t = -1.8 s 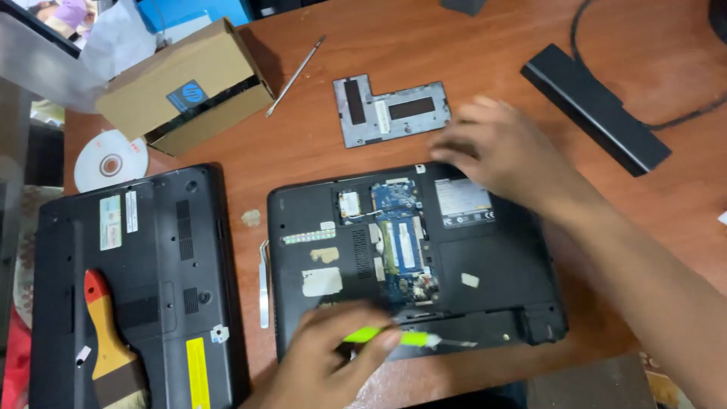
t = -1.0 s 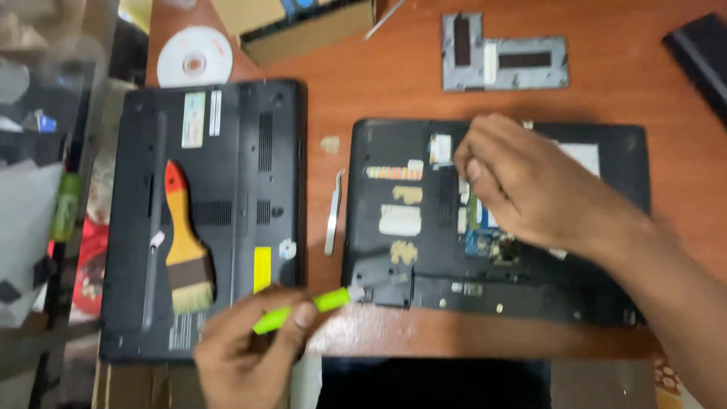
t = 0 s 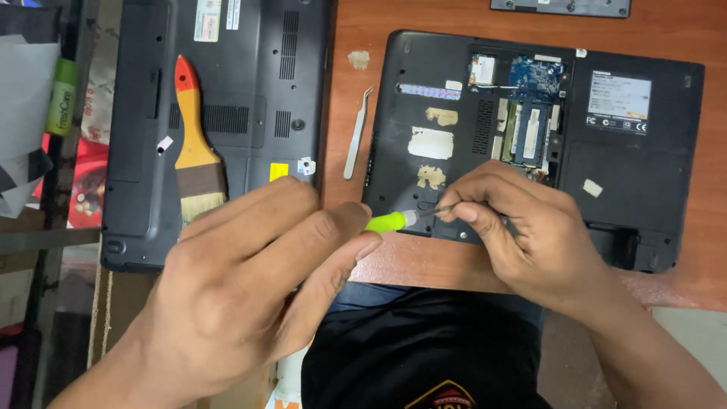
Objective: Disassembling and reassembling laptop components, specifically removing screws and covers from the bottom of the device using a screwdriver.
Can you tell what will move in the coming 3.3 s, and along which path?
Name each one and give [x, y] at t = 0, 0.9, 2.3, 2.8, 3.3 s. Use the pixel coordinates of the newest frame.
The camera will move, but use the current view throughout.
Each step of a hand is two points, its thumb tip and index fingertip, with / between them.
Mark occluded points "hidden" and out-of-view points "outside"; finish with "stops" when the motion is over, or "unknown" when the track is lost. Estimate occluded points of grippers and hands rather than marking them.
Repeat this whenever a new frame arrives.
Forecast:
left hand: [367, 240]/[361, 231] [398, 242]/[426, 230] [446, 242]/[433, 254] [450, 239]/[430, 246] [443, 254]/[454, 246]
right hand: [460, 206]/[441, 212] [497, 233]/[431, 207] [579, 24]/[573, 5] outside [543, 165]/[529, 188]

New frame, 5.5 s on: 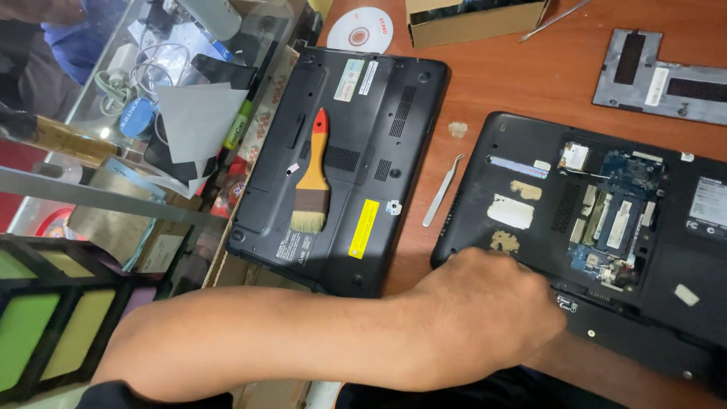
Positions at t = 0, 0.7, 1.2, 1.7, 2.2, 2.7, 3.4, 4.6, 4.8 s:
neon green screwdriver: hidden hidden [536, 300] [460, 287] [439, 287] hidden hidden hidden hidden
left hand: [513, 330]/[514, 339] [525, 341]/[522, 354] [508, 300]/[487, 321] [449, 300]/[453, 282] [415, 293]/[440, 284] [412, 276]/[377, 289] [408, 276]/[428, 278] [441, 295]/[460, 269] [440, 280]/[445, 259]

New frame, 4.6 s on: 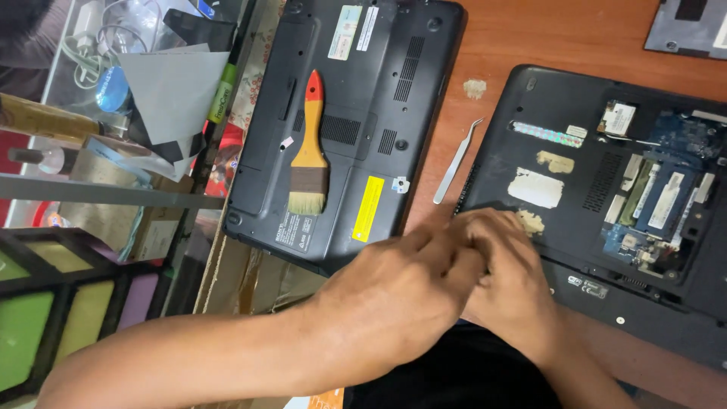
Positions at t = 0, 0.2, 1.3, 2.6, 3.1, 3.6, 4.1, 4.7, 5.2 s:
neon green screwdriver: hidden hidden hidden [446, 253] [458, 260] [438, 336] [466, 332] [462, 318] [459, 279]
left hand: [447, 283]/[468, 254] [446, 266]/[452, 242] [452, 270]/[437, 279] [446, 264]/[434, 285] [447, 276]/[426, 289] [426, 362]/[409, 340] [444, 339]/[444, 327] [454, 328]/[456, 318] [418, 277]/[436, 279]
right hand: [459, 247]/[456, 256] [452, 259]/[459, 260] [703, 167]/[701, 151] outside [622, 162]/[608, 126] [498, 287]/[495, 274] [533, 293]/[530, 278] [540, 306]/[546, 289] [537, 312]/[546, 291]

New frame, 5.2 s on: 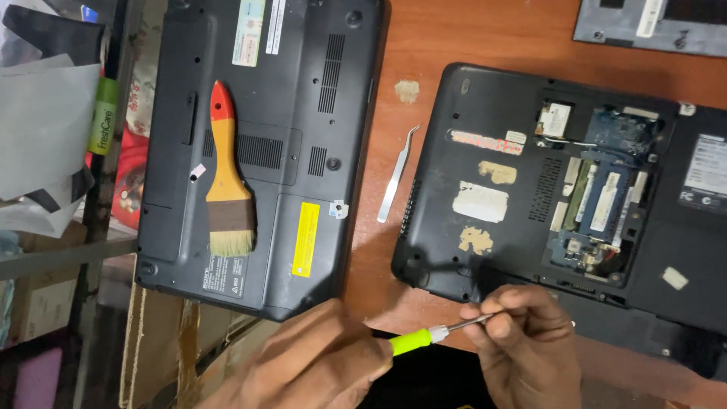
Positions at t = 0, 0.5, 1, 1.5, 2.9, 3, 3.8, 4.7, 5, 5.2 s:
neon green screwdriver: [413, 340] [399, 281] hidden hidden hidden hidden hidden [273, 256] [278, 258] [332, 274]
left hand: [367, 345]/[388, 343] [401, 302]/[384, 299] [430, 309]/[432, 296] [418, 299]/[417, 283] [421, 285]/[412, 268] [416, 298]/[410, 283] [403, 293]/[411, 297] [257, 264]/[249, 256] [263, 263]/[254, 265] [317, 278]/[307, 276]
right hand: [497, 322]/[503, 298] [515, 304]/[541, 198] [458, 310]/[454, 243] [415, 274]/[415, 264] [401, 273]/[402, 253] [405, 268]/[391, 254] [558, 218]/[533, 180] [698, 14]/[714, 23] outside [649, 189]/[652, 201]

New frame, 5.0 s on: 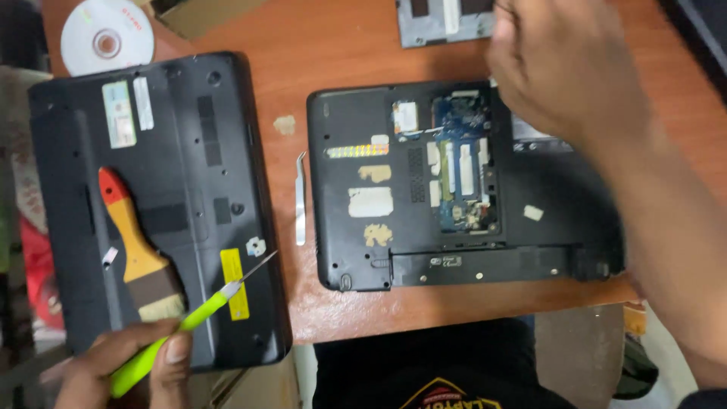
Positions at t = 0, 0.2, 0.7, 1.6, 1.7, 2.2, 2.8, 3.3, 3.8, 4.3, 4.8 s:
neon green screwdriver: [200, 315] [234, 314] [325, 344] [329, 307] [332, 294] hidden hidden hidden hidden hidden hidden
left hand: [183, 325]/[178, 329] [219, 323]/[211, 324] [314, 362]/[310, 351] [323, 331]/[333, 328] [331, 312]/[333, 325] [344, 279]/[352, 295] [406, 293]/[364, 243] [372, 290]/[363, 269] [395, 335]/[354, 277] [355, 291]/[356, 285] [356, 290]/[349, 297]
right hand: [500, 25]/[514, 33] [477, 156]/[483, 164] [399, 308]/[396, 295] [385, 298]/[377, 281] [382, 283]/[374, 272] [377, 275]/[368, 253] [373, 271]/[359, 264] [354, 272]/[350, 253] [349, 284]/[345, 286] [503, 26]/[500, 34] [476, 11]/[484, 30]

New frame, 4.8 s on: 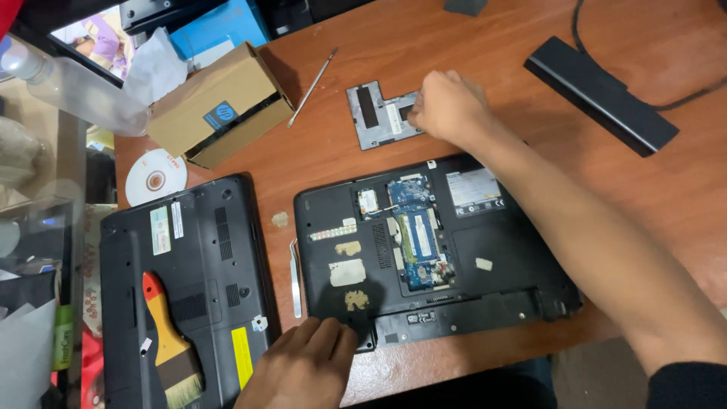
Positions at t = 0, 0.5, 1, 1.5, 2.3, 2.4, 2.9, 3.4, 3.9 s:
neon green screwdriver: hidden [389, 327] [637, 295] [598, 266] hidden hidden hidden hidden hidden
left hand: [346, 350]/[340, 357] [379, 342]/[385, 322] [636, 311]/[619, 293] [590, 264]/[574, 285] [628, 281]/[612, 286] [632, 302]/[620, 296] [643, 302]/[651, 296] [584, 261]/[573, 276] [607, 284]/[632, 278]
right hand: [416, 114]/[426, 125] [525, 207]/[543, 184] [624, 312]/[643, 289] [696, 276]/[606, 255] [611, 272]/[576, 266] [602, 260]/[567, 255] [599, 272]/[573, 271] [583, 269]/[567, 271] [629, 269]/[608, 273]

